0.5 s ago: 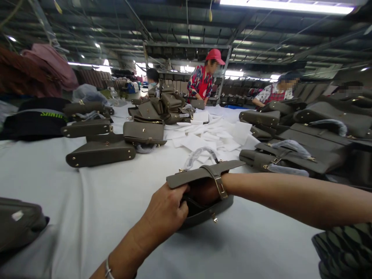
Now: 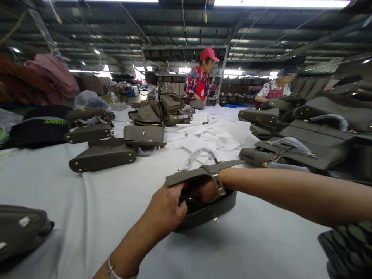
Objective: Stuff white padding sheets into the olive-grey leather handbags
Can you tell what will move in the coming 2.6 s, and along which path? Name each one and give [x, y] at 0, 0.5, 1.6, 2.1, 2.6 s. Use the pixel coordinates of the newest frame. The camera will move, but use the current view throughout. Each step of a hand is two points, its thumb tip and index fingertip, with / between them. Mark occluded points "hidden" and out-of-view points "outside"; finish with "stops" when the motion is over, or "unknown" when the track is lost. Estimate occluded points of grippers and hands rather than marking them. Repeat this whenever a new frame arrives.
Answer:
olive-grey leather handbag: [203, 198] [203, 199] [206, 198] [207, 188] [209, 188]
left hand: [180, 202]/[187, 190] [181, 198]/[188, 188] [219, 182]/[221, 186] [216, 180]/[218, 186] unknown

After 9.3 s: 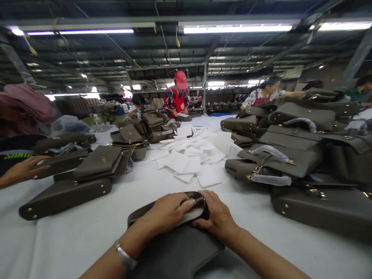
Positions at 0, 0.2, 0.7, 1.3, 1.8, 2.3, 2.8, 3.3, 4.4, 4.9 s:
olive-grey leather handbag: [177, 239] [175, 238] [173, 236] [171, 235] [161, 218] [162, 214] [163, 209] [154, 220] [156, 235] [157, 238]
white padding sheet: [177, 162] [177, 162] [177, 162] [177, 162] [177, 162] [172, 163] [161, 152] [155, 203] [152, 213] [176, 179]
left hand: [191, 203]/[190, 209] [197, 192]/[191, 203] [170, 189]/[170, 192] [156, 215]/[153, 193] [162, 222]/[157, 209] unknown
right hand: [195, 223]/[199, 192] [197, 216]/[201, 192] [195, 206]/[192, 191] [181, 205]/[184, 199] [181, 207]/[180, 191] [179, 164]/[179, 157] [168, 152]/[167, 145] [171, 191]/[159, 193] [150, 240]/[150, 189] [186, 175]/[188, 170]

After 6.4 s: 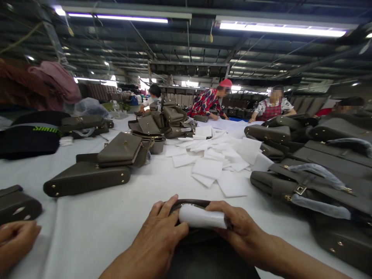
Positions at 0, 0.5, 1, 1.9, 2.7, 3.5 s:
olive-grey leather handbag: [203, 246] [207, 247] [204, 252] [199, 248] [189, 227] [206, 275]
white padding sheet: [202, 217] [200, 223] [195, 212] hidden [205, 219] [204, 223]
left hand: [173, 235]/[184, 238] [175, 236]/[187, 234] [174, 232]/[183, 233] [178, 225]/[179, 231] [186, 232]/[178, 230] [183, 230]/[189, 225]
right hand: [219, 224]/[208, 212] [220, 218]/[207, 214] [207, 211]/[202, 203] unknown

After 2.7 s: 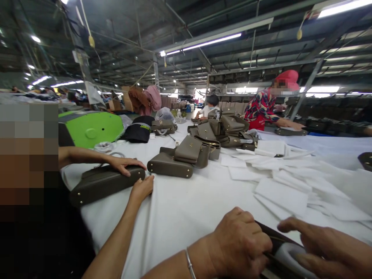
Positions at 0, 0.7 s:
olive-grey leather handbag: [273, 256] outside
left hand: [267, 259]/[258, 251] [265, 254]/[275, 255]
right hand: [296, 254]/[283, 241] outside

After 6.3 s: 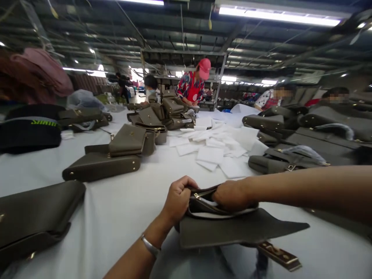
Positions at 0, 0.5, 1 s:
olive-grey leather handbag: [224, 223] [221, 219] [210, 215]
left hand: [187, 192]/[195, 189] [186, 189]/[191, 185] [185, 185]/[189, 183]

